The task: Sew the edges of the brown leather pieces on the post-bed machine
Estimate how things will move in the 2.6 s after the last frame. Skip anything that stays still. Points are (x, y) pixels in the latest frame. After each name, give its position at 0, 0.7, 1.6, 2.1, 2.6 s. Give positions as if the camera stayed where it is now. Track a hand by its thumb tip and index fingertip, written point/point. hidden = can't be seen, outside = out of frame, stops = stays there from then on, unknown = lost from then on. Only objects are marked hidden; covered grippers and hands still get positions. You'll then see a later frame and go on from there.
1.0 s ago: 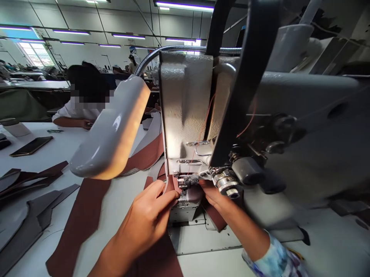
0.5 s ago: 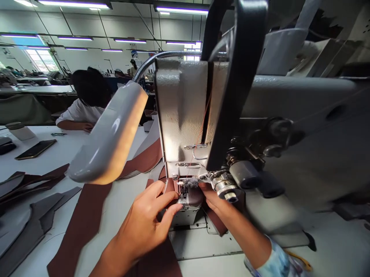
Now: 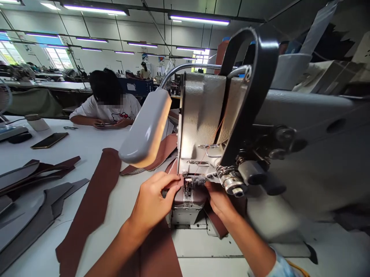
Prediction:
brown leather panel: (216, 217) (250, 228) (250, 228) (250, 228) hidden
brown leather panel: (157, 252) outside (207, 269) (202, 240) (198, 227)
left hand: (178, 184)/(181, 180) (165, 212)/(161, 210) (191, 198)/(188, 206) (180, 185)/(181, 189) (178, 184)/(174, 193)

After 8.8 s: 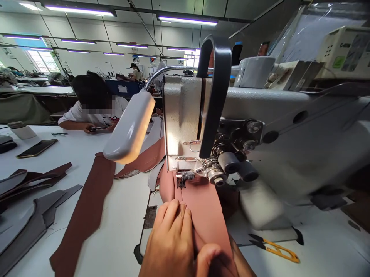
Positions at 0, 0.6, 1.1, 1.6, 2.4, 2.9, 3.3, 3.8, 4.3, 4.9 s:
brown leather panel: (199, 208) (195, 198) (193, 193) (193, 191) (190, 191) (177, 196) (172, 197) (171, 198) (170, 197) (202, 188)
left hand: (208, 240)/(195, 220) (204, 233)/(195, 226) (197, 228)/(196, 221) (186, 229)/(190, 224) (179, 207)/(189, 196) (174, 201)/(184, 193) (174, 193)/(179, 193) (175, 188)/(177, 188) (178, 187)/(180, 188) (172, 188)/(180, 193)

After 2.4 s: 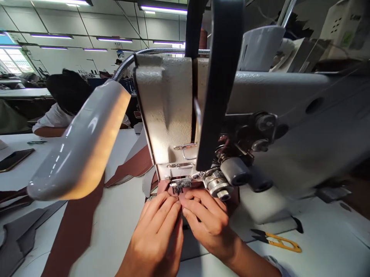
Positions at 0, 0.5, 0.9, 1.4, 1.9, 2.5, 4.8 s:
brown leather panel: (188, 192) (175, 199) (171, 200) (169, 202) (169, 201) (200, 188) (213, 186)
left hand: (177, 220)/(188, 206) (171, 212)/(182, 203) (170, 204)/(175, 203) (171, 198)/(173, 198) (173, 196)/(176, 198) (167, 199)/(176, 204) unknown
right hand: (188, 205)/(180, 204) (183, 205)/(183, 189) (177, 204)/(184, 188) (176, 205)/(180, 192) (176, 205)/(181, 189) (177, 206)/(179, 193) unknown

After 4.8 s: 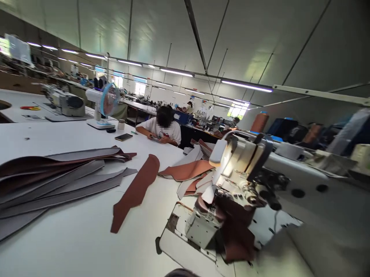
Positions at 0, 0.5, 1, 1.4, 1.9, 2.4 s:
brown leather panel: hidden hidden (220, 260) (220, 241) (217, 232) (221, 229)

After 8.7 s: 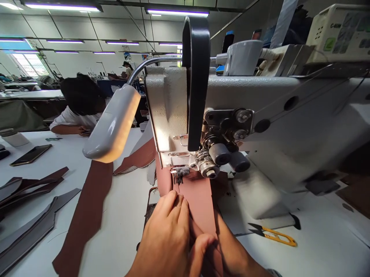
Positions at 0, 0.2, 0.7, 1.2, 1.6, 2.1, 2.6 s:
brown leather panel: (198, 202) (196, 198) (190, 192) (188, 187) (185, 183) (185, 180) (191, 177)
left hand: (204, 231)/(193, 214) (206, 233)/(194, 215) (199, 232)/(193, 220) (187, 222)/(191, 218) (176, 210)/(188, 196) (170, 197)/(182, 191) (171, 188)/(179, 188)
right hand: (202, 214)/(186, 206) (192, 225)/(189, 215) (182, 247)/(186, 229) (177, 237)/(174, 216) (195, 203)/(189, 193) (182, 192)/(184, 184) (180, 192)/(183, 180)

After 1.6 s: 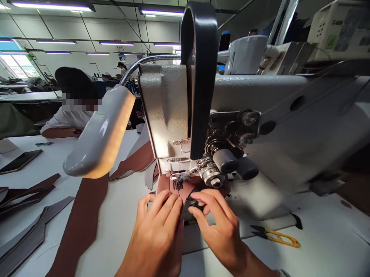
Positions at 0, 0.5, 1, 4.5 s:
brown leather panel: (186, 189) (185, 186) (192, 182) hidden
long grey-backed brown leather panel: (26, 240) (26, 240) (26, 240) (106, 253)
left hand: (177, 219)/(189, 203) (171, 206)/(183, 199) (171, 195)/(180, 195) (116, 253)/(112, 231)
right hand: (197, 209)/(190, 200) (183, 199)/(185, 189) (180, 198)/(183, 185) (123, 242)/(130, 259)

